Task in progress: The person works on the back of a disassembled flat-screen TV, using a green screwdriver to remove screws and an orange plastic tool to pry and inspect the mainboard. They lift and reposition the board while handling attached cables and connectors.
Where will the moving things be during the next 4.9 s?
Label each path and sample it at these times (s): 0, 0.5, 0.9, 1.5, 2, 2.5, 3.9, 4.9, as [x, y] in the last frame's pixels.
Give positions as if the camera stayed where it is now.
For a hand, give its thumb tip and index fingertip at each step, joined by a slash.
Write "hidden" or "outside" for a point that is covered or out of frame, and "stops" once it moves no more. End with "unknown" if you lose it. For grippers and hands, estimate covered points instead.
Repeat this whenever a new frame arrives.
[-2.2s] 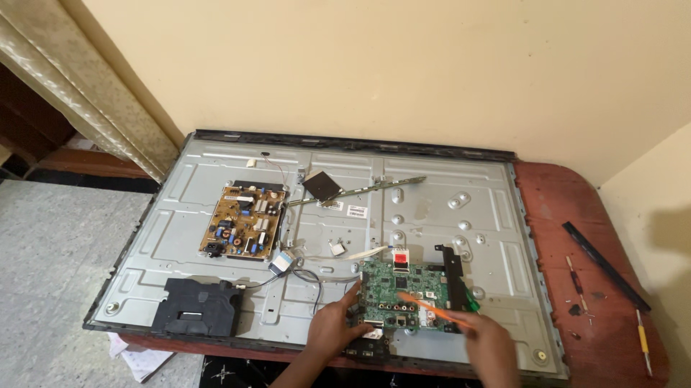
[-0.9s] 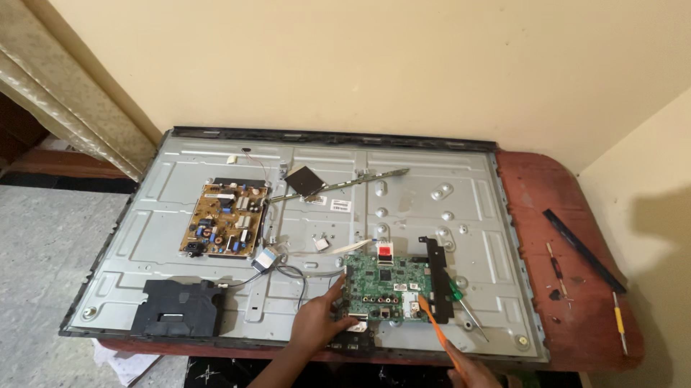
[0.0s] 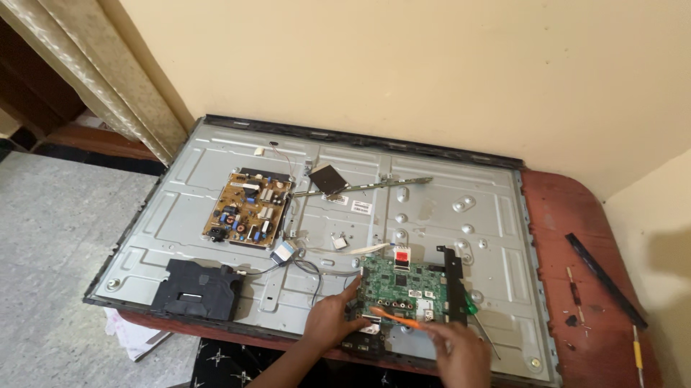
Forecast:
orange toothbrush: [412, 323] [415, 313] [407, 317] [386, 328] [384, 318] [393, 314] [426, 309] [405, 303]
right hand: [435, 336]/[425, 325] [437, 315]/[429, 312] [428, 325]/[420, 316] [398, 357]/[396, 329] [392, 345]/[392, 319] [404, 334]/[400, 317] [433, 333]/[432, 313] [415, 325]/[412, 304]

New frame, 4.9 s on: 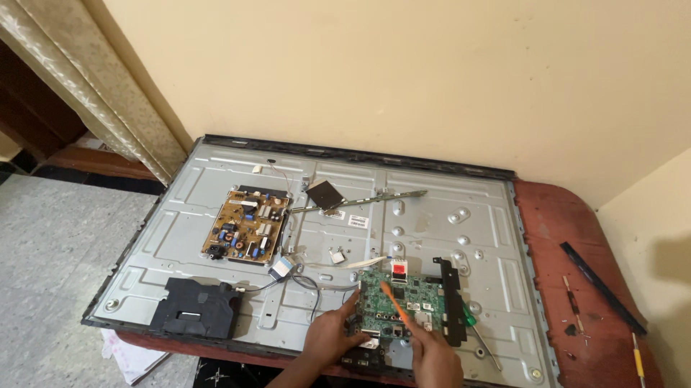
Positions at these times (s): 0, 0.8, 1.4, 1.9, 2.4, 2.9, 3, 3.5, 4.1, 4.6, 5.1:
orange toothbrush: [405, 318] [392, 301] [404, 303] [430, 319] [444, 329] [409, 324] [439, 326] [403, 330] [391, 332] [446, 325] [460, 350]
right hand: [415, 340]/[412, 319] [402, 320]/[397, 301] [410, 323]/[408, 305] [439, 341]/[439, 323] [449, 356]/[449, 334] [420, 345]/[416, 330] [445, 348]/[443, 329] [413, 352]/[410, 339] [407, 359]/[401, 344] [449, 353]/[452, 329] [468, 371]/[467, 345]

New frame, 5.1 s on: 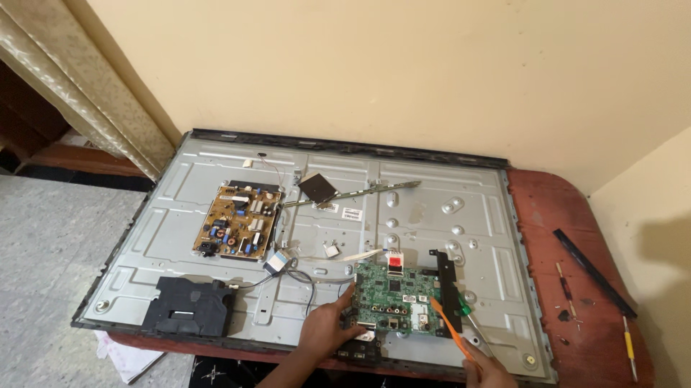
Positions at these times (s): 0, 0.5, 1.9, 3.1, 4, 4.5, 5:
orange toothbrush: [456, 336] [433, 351] [430, 322] [406, 321] [387, 310] [387, 302] [395, 308]
right hand: [464, 357]/[463, 332] [443, 373]/[437, 344] [438, 351]/[436, 323] [407, 350]/[402, 324] [401, 337]/[394, 310] [405, 326]/[393, 301] [406, 340]/[404, 314]

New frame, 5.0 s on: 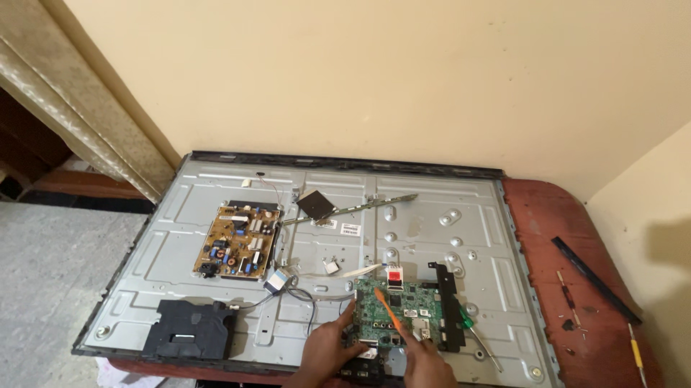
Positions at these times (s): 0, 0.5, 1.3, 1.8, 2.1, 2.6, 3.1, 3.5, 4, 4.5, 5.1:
orange toothbrush: [397, 323] [386, 333] [408, 360] [416, 365] [435, 360] [442, 340] [441, 332] [408, 335] [421, 337] [415, 343] [430, 344]
right hand: [410, 356]/[407, 330] [411, 359]/[398, 334] [428, 386]/[415, 357] outside/[428, 362] [464, 380]/[448, 359] [466, 346]/[451, 331] [456, 340]/[450, 329] [425, 344]/[421, 332] [437, 347]/[433, 335] [433, 352]/[430, 341] [448, 375]/[438, 345]

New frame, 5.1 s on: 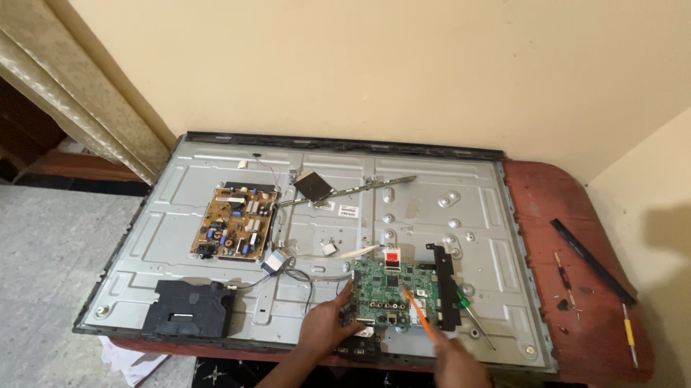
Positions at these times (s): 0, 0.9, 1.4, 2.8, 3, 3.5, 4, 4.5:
orange toothbrush: [424, 322] [442, 334] [446, 320] [394, 310] [389, 304] [378, 329] [372, 325] [398, 303]
right hand: [441, 352]/[433, 323] [441, 362]/[443, 332] [449, 349]/[446, 318] [425, 327]/[414, 315] [427, 330]/[416, 315] [396, 359]/[389, 328] [390, 360]/[382, 332] [415, 332]/[406, 309]

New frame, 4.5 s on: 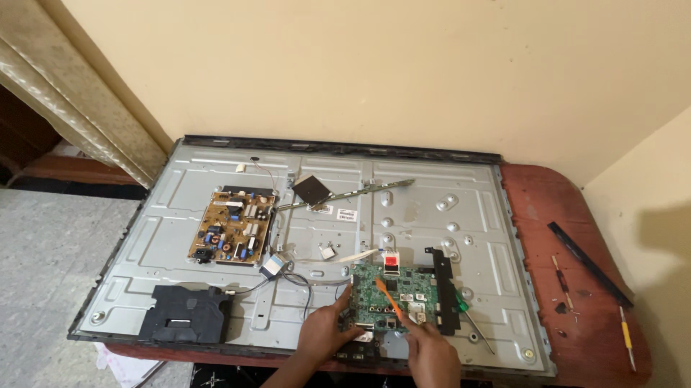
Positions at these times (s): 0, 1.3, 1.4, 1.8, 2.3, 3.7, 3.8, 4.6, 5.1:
orange toothbrush: [401, 313] [506, 304] [495, 309] [481, 298] [481, 298] [481, 298] [481, 298] [499, 298] [372, 331]
green mainboard with black bracket: [403, 295] [403, 295] [403, 295] [404, 297] [399, 276] [397, 300] stops
left hand: [362, 335]/[348, 282] [359, 317]/[347, 276] [358, 318]/[346, 279] [364, 318]/[345, 277] [337, 276]/[326, 251] [352, 327]/[341, 309] [354, 326]/[343, 306] [315, 306]/[305, 299] [360, 326]/[339, 289]
right hand: [415, 337]/[406, 314] [510, 321]/[509, 296] [501, 322]/[502, 298] [442, 314]/[454, 297] [469, 301]/[474, 273] [446, 299]/[450, 278] [444, 298]/[449, 275] [510, 317]/[515, 306] [406, 366]/[395, 332]

